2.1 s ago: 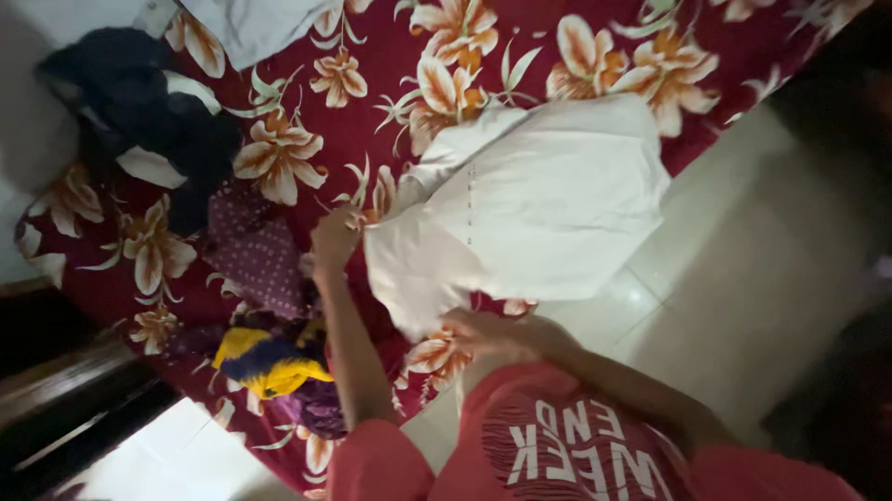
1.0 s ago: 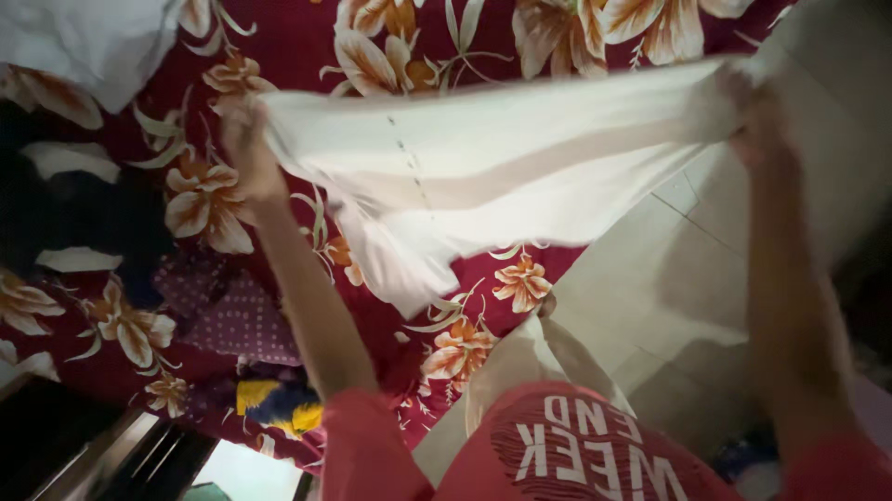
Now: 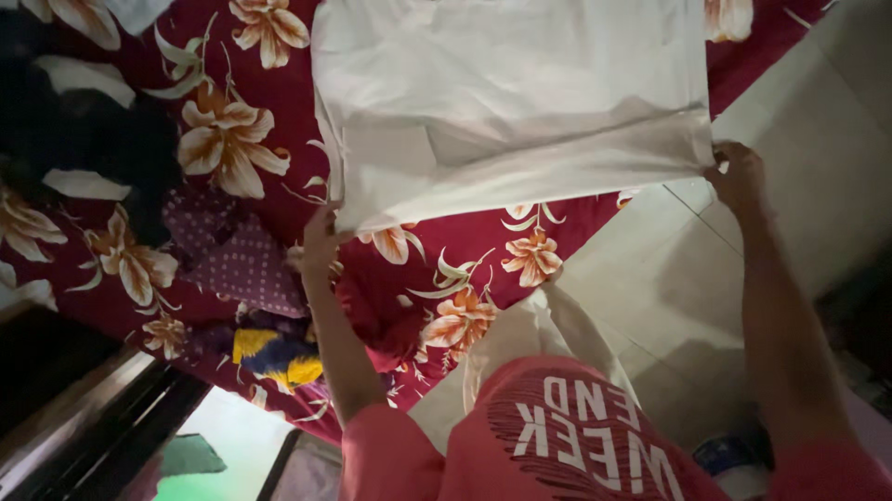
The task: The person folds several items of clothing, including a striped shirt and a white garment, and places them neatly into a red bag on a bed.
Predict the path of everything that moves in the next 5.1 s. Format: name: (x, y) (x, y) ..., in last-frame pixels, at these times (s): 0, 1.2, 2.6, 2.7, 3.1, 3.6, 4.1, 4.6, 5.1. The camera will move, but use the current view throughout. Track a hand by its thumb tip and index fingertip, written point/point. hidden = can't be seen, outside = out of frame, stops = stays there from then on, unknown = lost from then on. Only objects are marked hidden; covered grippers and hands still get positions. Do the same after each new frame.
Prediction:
white t-shirt: (509, 97) (500, 112) (500, 159) (504, 160) (504, 156) (436, 165) (403, 170) (386, 163) (560, 156)
left hand: (352, 235)/(341, 203) (337, 50)/(276, 6) (312, 138)/(290, 141) (303, 129)/(292, 133) (382, 158)/(369, 142) (458, 178)/(453, 150) (332, 194)/(324, 173) (476, 165)/(445, 144) (565, 150)/(577, 127)
right hand: (699, 164)/(712, 144) (628, 35)/outside (639, 138)/(694, 125) (646, 151)/(687, 139) (666, 159)/(693, 134) (503, 209)/(496, 186) (513, 247)/(506, 229) (555, 263)/(551, 242) (687, 233)/(763, 162)

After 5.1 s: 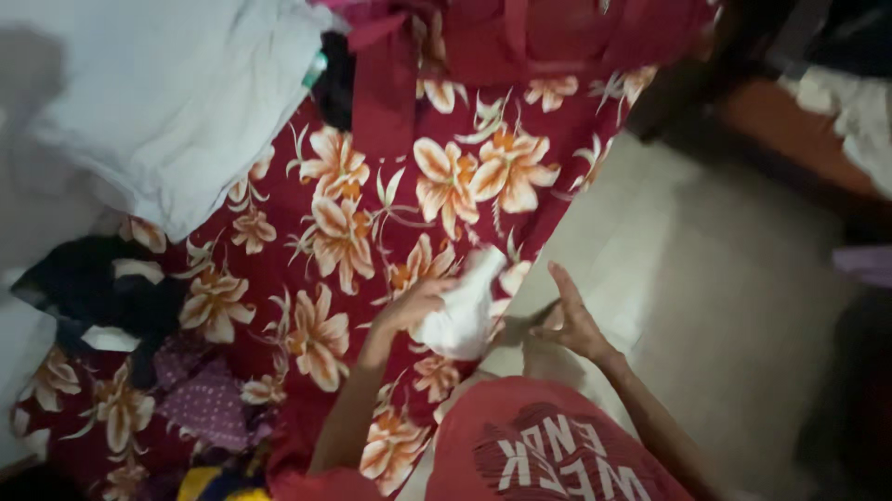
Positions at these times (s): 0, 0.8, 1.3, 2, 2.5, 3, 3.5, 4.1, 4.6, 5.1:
white t-shirt: (463, 309) (647, 151) outside outside outside stops
red duffel bag: (537, 39) (537, 39) (537, 39) (537, 39) (537, 39) (537, 39) (537, 39) (493, 47) (529, 45) (542, 34)
left hand: (443, 298)/(450, 282) (644, 130)/(615, 78) outside outside outside outside outside (366, 103)/(341, 66) (310, 22)/(318, 30) outside
right hand: (541, 331)/(554, 269) (722, 162)/(702, 164) outside outside outside outside outside outside outside outside

